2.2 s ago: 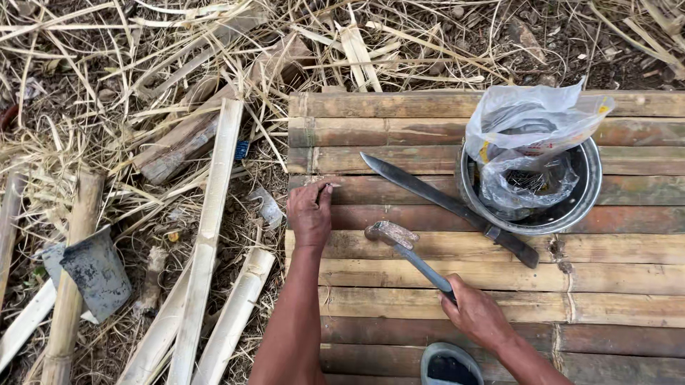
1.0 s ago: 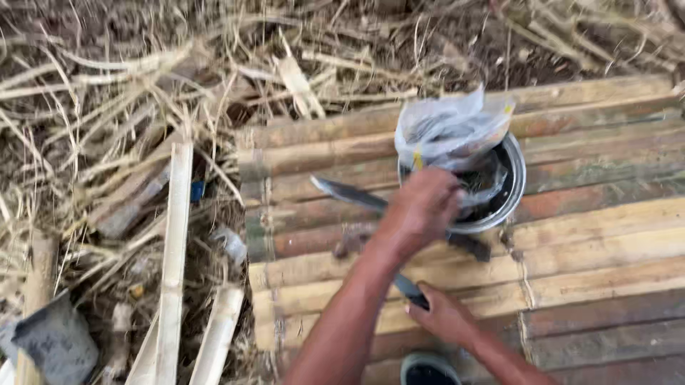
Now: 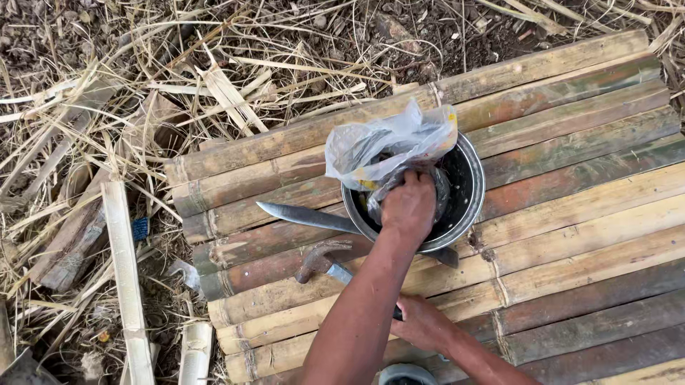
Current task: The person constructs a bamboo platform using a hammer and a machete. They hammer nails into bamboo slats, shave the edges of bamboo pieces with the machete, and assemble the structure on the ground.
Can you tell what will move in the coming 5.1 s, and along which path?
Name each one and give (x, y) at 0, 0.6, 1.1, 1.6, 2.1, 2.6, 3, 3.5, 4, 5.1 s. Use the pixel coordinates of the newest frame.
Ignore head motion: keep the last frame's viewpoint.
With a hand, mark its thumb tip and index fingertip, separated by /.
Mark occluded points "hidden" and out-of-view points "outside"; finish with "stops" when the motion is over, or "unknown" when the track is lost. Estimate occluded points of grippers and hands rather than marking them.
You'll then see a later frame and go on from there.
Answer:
claw hammer with grey and black handle: (349, 278) (371, 297) (379, 314) (368, 313) (364, 367) (364, 367) (364, 367) (364, 367) (377, 313) (297, 288)
handful of small nails: hidden (424, 188) (397, 220) (319, 313) (344, 310) (361, 318) (355, 315) hidden hidden hidden
left hand: (423, 197)/(421, 184) (420, 182)/(414, 186) (388, 193)/(388, 192) (301, 290)/(313, 294) (326, 291)/(333, 295) (351, 301)/(358, 303) (357, 317)/(358, 309) (366, 333)/(371, 331) (246, 267)/(248, 266) (246, 253)/(245, 246)
right hand: (379, 321)/(377, 301) (382, 322)/(398, 315) (384, 328)/(395, 321) (386, 331)/(397, 329) (394, 321)/(404, 305) (373, 312)/(371, 299) (385, 317)/(382, 310) (372, 338)/(365, 329) (405, 349)/(414, 312) (336, 326)/(340, 305)

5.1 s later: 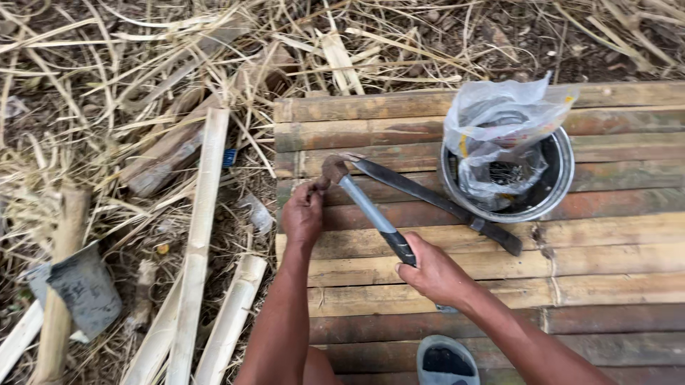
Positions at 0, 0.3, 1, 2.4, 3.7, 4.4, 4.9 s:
claw hammer with grey and black handle: (377, 219) (411, 234) (432, 264) (418, 251) (423, 249) (373, 224) (377, 215)
handful of small nails: hidden hidden (420, 225) (401, 265) hidden hidden hidden
left hand: (318, 192)/(317, 187) (342, 186)/(339, 187) (389, 193)/(429, 189) (364, 236)/(413, 225) (317, 189)/(314, 187) (321, 194)/(319, 192) (308, 206)/(305, 201)
right hand: (399, 266)/(404, 250) (426, 288)/(427, 273) (434, 302)/(435, 292) (412, 270)/(414, 256) (438, 301)/(450, 287) (403, 273)/(409, 249) (402, 273)/(412, 249)

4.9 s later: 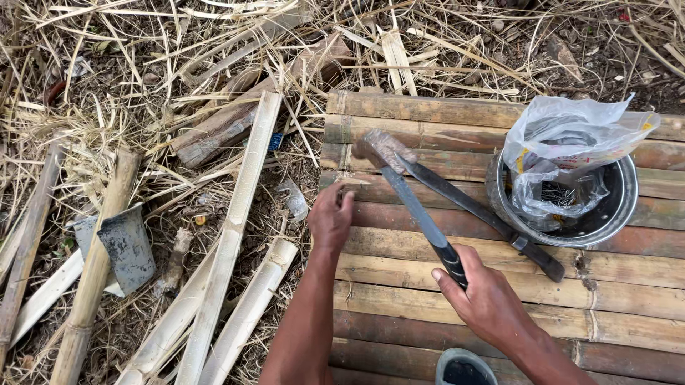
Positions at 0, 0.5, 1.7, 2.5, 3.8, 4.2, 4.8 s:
claw hammer with grey and black handle: (422, 217) (418, 207) (587, 185) (404, 218) (454, 292) stops
handful of small nails: hidden hidden hidden hidden (403, 224) (436, 256) hidden
left hand: (348, 199)/(345, 194) (308, 226)/(314, 243) (309, 223)/(320, 244) (311, 226)/(322, 246) (394, 210)/(399, 203) (427, 243)/(425, 230) (444, 262)/(443, 257)
right hand: (439, 278)/(452, 256) (437, 268)/(452, 250) (472, 255)/(491, 246) (430, 271)/(441, 264) (466, 300)/(478, 281) (450, 271)/(454, 262) (455, 268)/(461, 268)

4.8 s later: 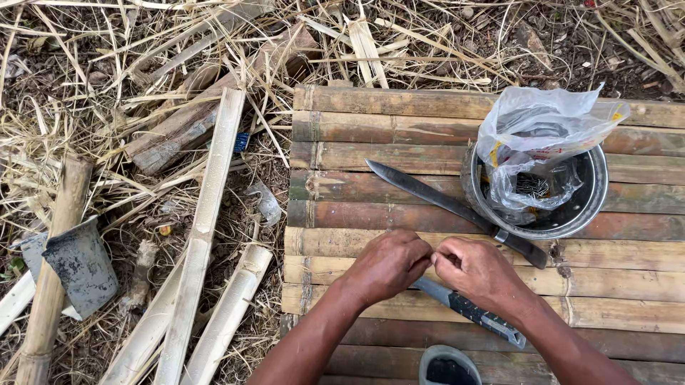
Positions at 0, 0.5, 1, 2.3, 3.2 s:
claw hammer with grey and black handle: (439, 293) (431, 286) (387, 159) (429, 268) (425, 253)
left hand: (425, 257)/(423, 252) (330, 149)/(328, 145) (332, 148)/(328, 143) (303, 135)/(302, 140) (297, 134)/(294, 155)
right hand: (436, 262)/(442, 261) (457, 320)/(464, 295) (411, 212)/(418, 193) (444, 302)/(450, 290) (440, 291)/(446, 281)

